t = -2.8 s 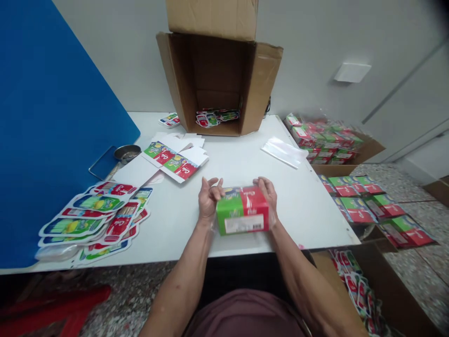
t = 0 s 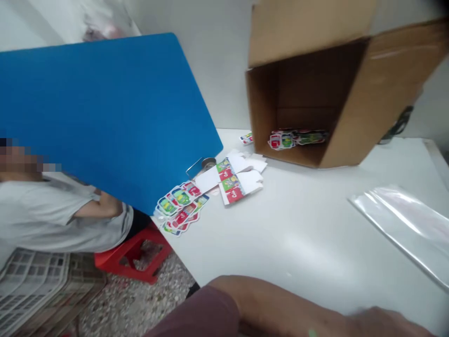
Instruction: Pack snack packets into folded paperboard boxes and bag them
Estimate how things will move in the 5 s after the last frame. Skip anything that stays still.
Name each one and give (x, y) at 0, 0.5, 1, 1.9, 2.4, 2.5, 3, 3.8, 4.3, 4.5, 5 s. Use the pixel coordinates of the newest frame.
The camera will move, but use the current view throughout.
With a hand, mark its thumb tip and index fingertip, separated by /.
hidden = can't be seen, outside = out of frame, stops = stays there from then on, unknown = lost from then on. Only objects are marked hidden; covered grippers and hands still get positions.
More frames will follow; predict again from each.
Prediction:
folding printed paperboard box: (227, 168) (226, 165) (236, 165) (228, 160) (274, 221) (269, 231) (276, 214) (265, 263) (269, 272) (267, 271) (267, 263)

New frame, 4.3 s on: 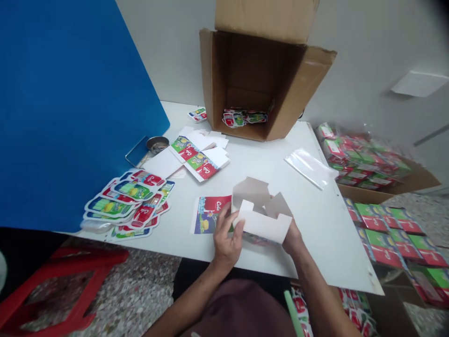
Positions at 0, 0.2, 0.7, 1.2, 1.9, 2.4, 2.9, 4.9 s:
folding printed paperboard box: (258, 216) (257, 216) (255, 212) (255, 213) (253, 216) (252, 222) (254, 229) hidden
left hand: (240, 223)/(239, 213) (236, 221)/(224, 204) (246, 217)/(248, 209) (246, 212)/(237, 187) (246, 204)/(244, 193) (244, 205)/(244, 200) (242, 207)/(244, 203) unknown
right hand: (277, 212)/(270, 201) (286, 211)/(279, 200) (265, 219)/(268, 201) (264, 208)/(282, 186) (256, 212)/(264, 193) (263, 212)/(265, 202) unknown

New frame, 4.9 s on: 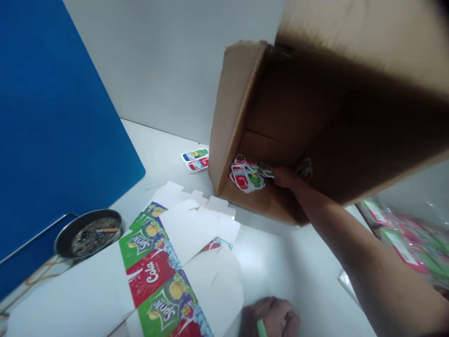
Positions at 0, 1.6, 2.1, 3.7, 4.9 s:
pile of red and green snack packets: (253, 174) hidden (269, 245) (277, 243) (277, 243)
stack of red and green snack packets: hidden (296, 304) outside (299, 331) outside
small round plastic candy cups: hidden hidden hidden (272, 173) (228, 193)

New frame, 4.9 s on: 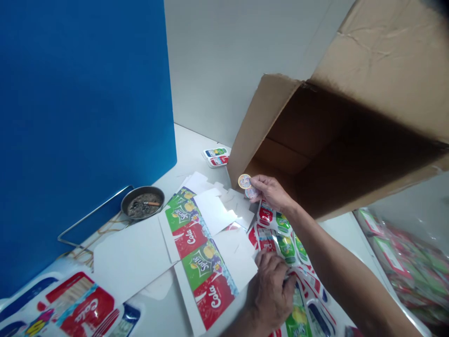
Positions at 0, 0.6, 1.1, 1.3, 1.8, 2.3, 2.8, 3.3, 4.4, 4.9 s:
stack of red and green snack packets: (302, 307) (302, 311) (302, 309) (302, 306) (299, 317) (306, 328) outside outside hidden outside
small round plastic candy cups: (248, 185) (261, 174) (262, 178) (262, 178) (268, 176) (273, 179) stops
left hand: (293, 278)/(294, 274) (293, 277)/(295, 275) (292, 276)/(295, 275) (292, 277)/(295, 275) (293, 274)/(296, 274) (303, 277)/(301, 268) outside/(251, 322) outside outside outside
right hand: (250, 180)/(250, 186) (265, 170)/(262, 173) unknown

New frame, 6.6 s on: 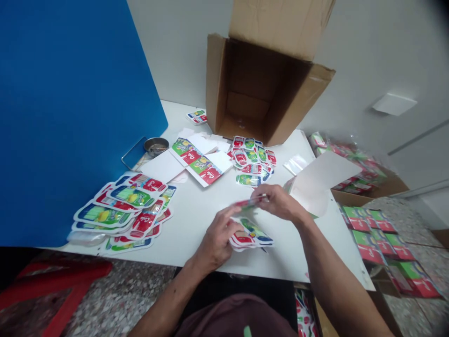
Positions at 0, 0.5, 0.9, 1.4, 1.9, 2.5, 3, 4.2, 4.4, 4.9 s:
stack of red and green snack packets: (249, 236) (244, 226) (244, 230) (245, 235) (243, 236) (242, 240) (243, 239) (235, 224) (236, 226) (231, 220)
red and green snack packet: (249, 177) (249, 177) (247, 181) (241, 198) (249, 199) (247, 196) (243, 198) (236, 214) hidden hidden
red and green snack packet: hidden hidden hidden (244, 183) (247, 192) stops
left hand: (240, 236)/(246, 231) (242, 233)/(238, 221) (240, 237)/(240, 229) (241, 241)/(241, 231) (238, 243)/(238, 233) (236, 245)/(237, 236) (238, 245)/(238, 236) (232, 232)/(228, 223) (231, 232)/(227, 223) (229, 231)/(215, 217)
right hand: (255, 202)/(251, 200) (242, 182)/(244, 175) (248, 179)/(262, 167) (250, 192)/(249, 181) (259, 198)/(257, 199) (253, 196)/(264, 185) (248, 201)/(253, 193) (256, 217)/(241, 209) (246, 246)/(241, 208) (236, 235)/(237, 208)

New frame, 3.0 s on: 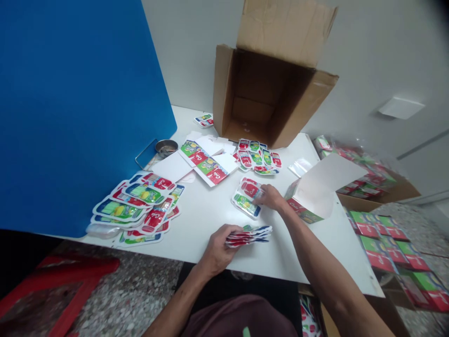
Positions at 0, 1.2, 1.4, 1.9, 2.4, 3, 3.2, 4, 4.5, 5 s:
stack of red and green snack packets: (248, 236) (241, 221) (242, 223) (237, 218) (239, 220) (238, 223) (239, 222) (239, 223) (231, 223) (231, 226)
red and green snack packet: (248, 198) (242, 211) hidden hidden hidden hidden hidden hidden hidden hidden
left hand: (243, 241)/(244, 233) (237, 229)/(234, 220) (237, 229)/(233, 220) (235, 229)/(221, 214) (235, 233)/(229, 223) (236, 234)/(229, 224) (236, 234)/(230, 223) (235, 235)/(228, 225) (230, 232)/(219, 219) (230, 232)/(225, 221)
right hand: (253, 201)/(258, 193) (262, 215)/(247, 207) (251, 241)/(247, 206) (242, 231)/(243, 207) (241, 235)/(244, 210) (242, 236)/(244, 210) (242, 235)/(243, 209) (241, 235)/(243, 210) (248, 231)/(241, 210) (249, 199)/(258, 188)

